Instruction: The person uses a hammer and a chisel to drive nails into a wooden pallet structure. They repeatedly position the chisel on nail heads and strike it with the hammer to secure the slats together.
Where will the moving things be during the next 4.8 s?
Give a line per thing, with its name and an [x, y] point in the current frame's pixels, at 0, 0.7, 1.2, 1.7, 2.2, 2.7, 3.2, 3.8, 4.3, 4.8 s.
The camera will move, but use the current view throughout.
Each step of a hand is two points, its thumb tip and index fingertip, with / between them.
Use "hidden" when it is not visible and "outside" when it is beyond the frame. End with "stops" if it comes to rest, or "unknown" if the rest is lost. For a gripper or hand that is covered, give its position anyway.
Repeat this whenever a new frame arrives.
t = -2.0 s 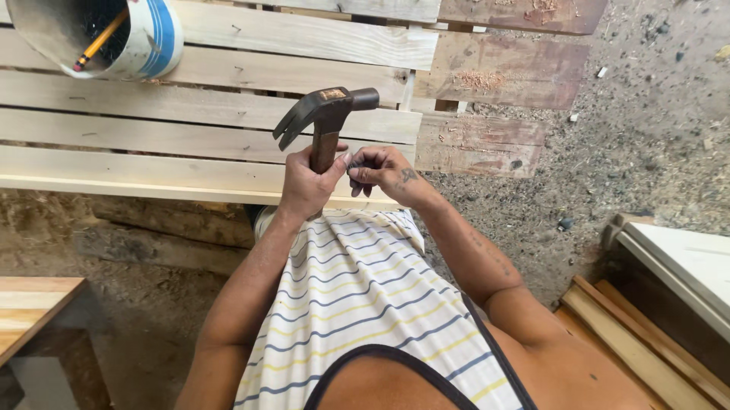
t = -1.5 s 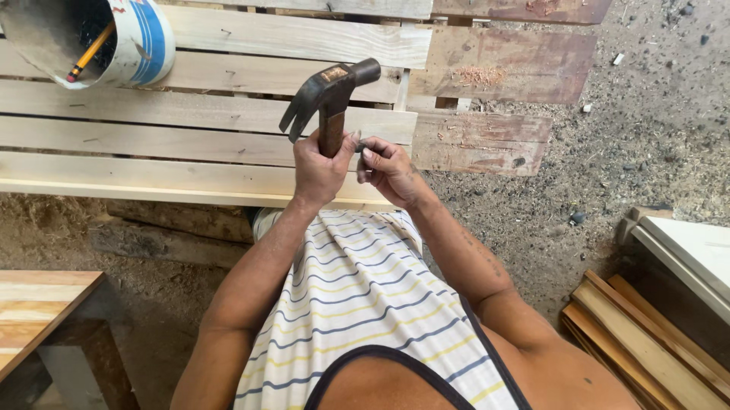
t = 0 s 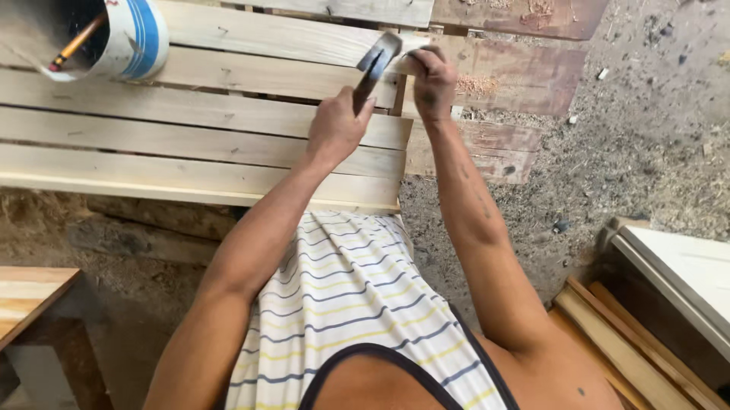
claw hammer with wooden handle: [373, 71] [326, 154] [328, 155] [351, 151] [375, 155] [323, 155] [283, 159] [286, 155] [290, 152] [277, 151]
left hand: [373, 100]/[355, 108] [329, 179]/[314, 185] [332, 181]/[316, 187] [352, 179]/[338, 182] [370, 179]/[354, 176] [321, 174]/[308, 175] [291, 180]/[289, 183] [296, 179]/[292, 183] [296, 173]/[292, 183] [287, 171]/[278, 180]
right hand: [417, 52]/[413, 54] [426, 134]/[432, 120] [414, 135]/[412, 125] [404, 130]/[400, 126] [401, 134]/[396, 131] [391, 126]/[386, 119] outside outside unknown

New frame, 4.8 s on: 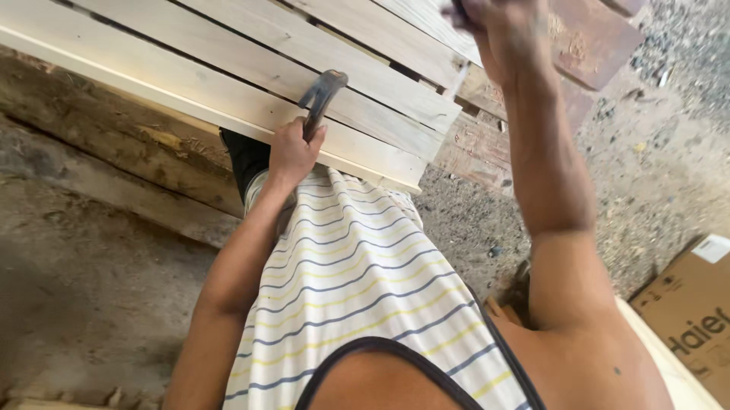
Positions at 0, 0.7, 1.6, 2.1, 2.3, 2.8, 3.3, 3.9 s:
claw hammer with wooden handle: [321, 100] [397, 145] [402, 163] [284, 193] [222, 208] [122, 269] outside outside
left hand: [325, 124]/[309, 131] [391, 168]/[371, 164] [383, 177]/[373, 171] [288, 203]/[277, 201] [232, 213]/[215, 211] [129, 279]/[131, 284] outside outside
right hand: outside [427, 147]/[427, 142] [435, 151]/[435, 143] [365, 57]/[360, 43] outside outside outside outside

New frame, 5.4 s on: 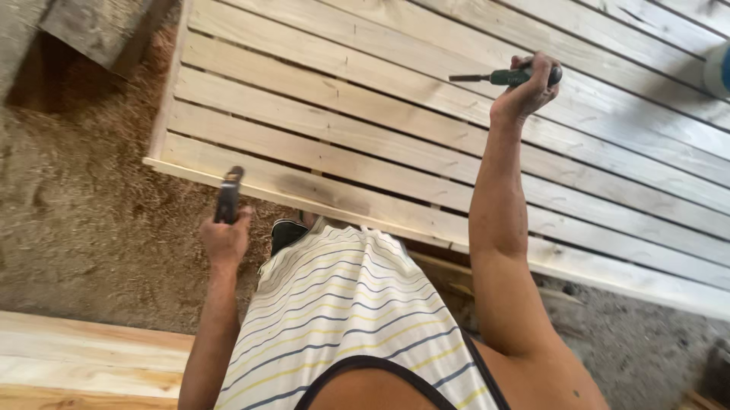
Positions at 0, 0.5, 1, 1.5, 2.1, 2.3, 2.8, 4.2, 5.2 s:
claw hammer with wooden handle: [229, 197] [256, 173] [246, 136] [252, 120] [258, 112] [259, 107] [260, 107] [296, 62] [319, 53]
chisel with green handle: [510, 77] [489, 47] [466, 14] outside outside [437, 3] [436, 32] [427, 66] [425, 70]
left hand: [247, 210]/[241, 216] [272, 182]/[260, 190] [258, 152]/[246, 160] [264, 134]/[251, 142] [270, 124]/[256, 133] [270, 123]/[258, 132] [269, 116]/[257, 126] [302, 82]/[291, 98] [316, 51]/[319, 52]

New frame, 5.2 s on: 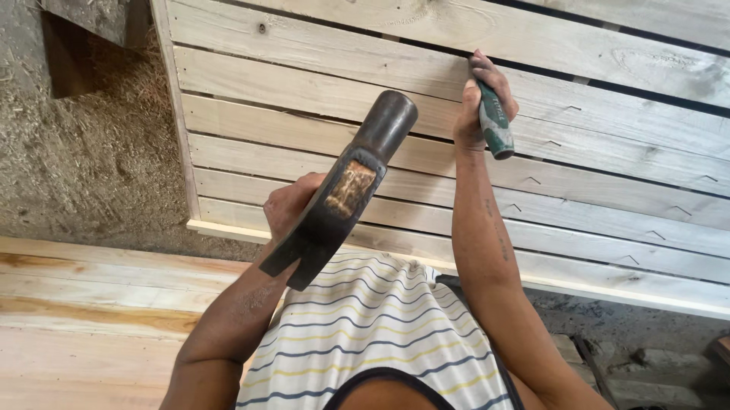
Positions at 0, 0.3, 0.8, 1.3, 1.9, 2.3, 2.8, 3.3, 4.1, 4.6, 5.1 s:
claw hammer with wooden handle: [339, 199] [363, 116] [339, 104] [361, 110] [302, 126] [302, 127] [303, 125] [303, 131] [307, 132] [346, 164] [392, 156]
chisel with green handle: [492, 114] [489, 116] [493, 110] [495, 118] [548, 106] [516, 116] [481, 130] [477, 143] [471, 132] [451, 118] [455, 122]
left hand: [334, 205]/[339, 189] [363, 144]/[351, 151] [358, 131]/[346, 133] [359, 140]/[343, 144] [307, 158]/[295, 167] [308, 157]/[299, 168] [307, 157]/[298, 170] [309, 152]/[297, 160] [310, 164]/[301, 171] [318, 192]/[306, 188] [325, 166]/[328, 152]
right hand: [475, 86]/[473, 72] [476, 89]/[474, 75] [474, 79]/[479, 61] [475, 85]/[478, 68] [513, 87]/[519, 80] [493, 102]/[494, 95] [450, 111]/[453, 106] [472, 128]/[480, 117] [489, 105]/[479, 118] [436, 90]/[434, 98] [460, 88]/[471, 91]

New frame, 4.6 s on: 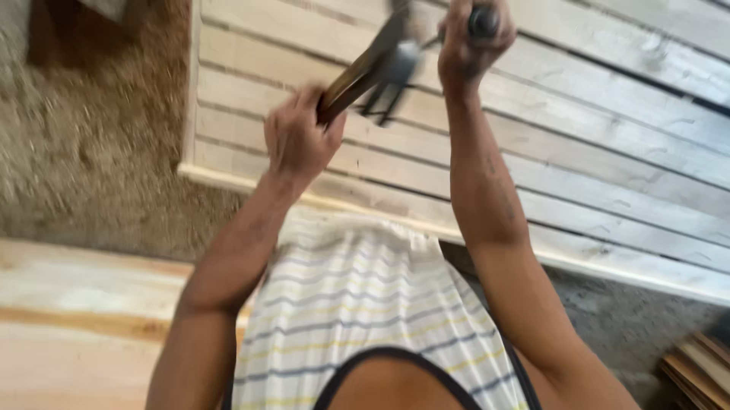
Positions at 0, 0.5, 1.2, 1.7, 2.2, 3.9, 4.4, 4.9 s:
claw hammer with wooden handle: [371, 71] [420, 50] [315, 81] [331, 80] [356, 169] [338, 51] [314, 108] [315, 110]
chisel with green handle: [470, 27] [473, 35] [476, 45] [475, 46] [474, 45] [491, 44] [485, 95] [449, 95]
left hand: [340, 100]/[329, 96] [354, 64]/[363, 39] [331, 122]/[321, 139] [345, 117]/[333, 130] [358, 152]/[348, 140] [341, 99]/[322, 104] [320, 141]/[305, 151] [317, 139]/[302, 150]
right hand: outside/[456, 10] [469, 25]/[477, 30] [458, 48]/[464, 56] [452, 48]/[461, 55] [443, 51]/[454, 53] [523, 36]/[550, 33] [509, 80]/[510, 89] [433, 76]/[435, 87]

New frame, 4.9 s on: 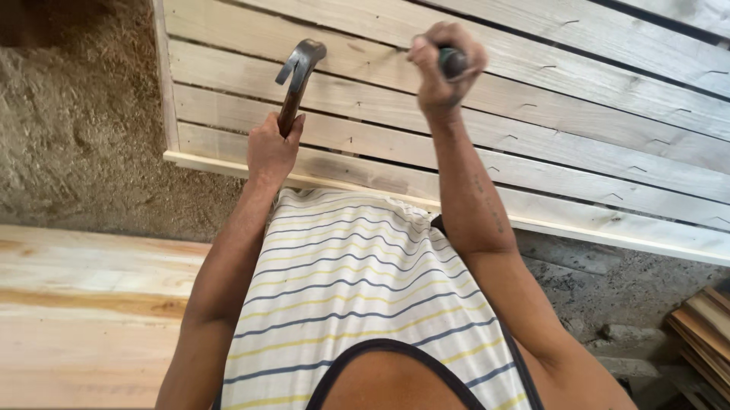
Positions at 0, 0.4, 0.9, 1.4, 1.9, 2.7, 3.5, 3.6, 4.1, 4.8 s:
claw hammer with wooden handle: [299, 82] [299, 77] [298, 82] [314, 92] [336, 128] [345, 90] [308, 86] [306, 82] [307, 89] [309, 98]
chisel with green handle: [443, 59] [446, 57] [449, 59] [444, 57] [439, 63] [436, 53] [464, 112] [461, 112] [444, 125] [449, 113]
left hand: [303, 114]/[289, 126] [305, 115]/[291, 129] [303, 120]/[288, 133] [321, 133]/[310, 146] [345, 121]/[335, 119] [345, 119]/[327, 125] [307, 118]/[288, 127] [306, 116]/[288, 125] [308, 122]/[289, 132] [315, 139]/[300, 157]
right hand: [425, 38]/[427, 51] [435, 45]/[439, 57] [429, 64]/[439, 68] [421, 68]/[430, 67] [414, 69]/[423, 64] [416, 60]/[423, 57] [479, 100]/[479, 105] [477, 104]/[477, 108] [441, 115]/[438, 122] [427, 122]/[432, 122]

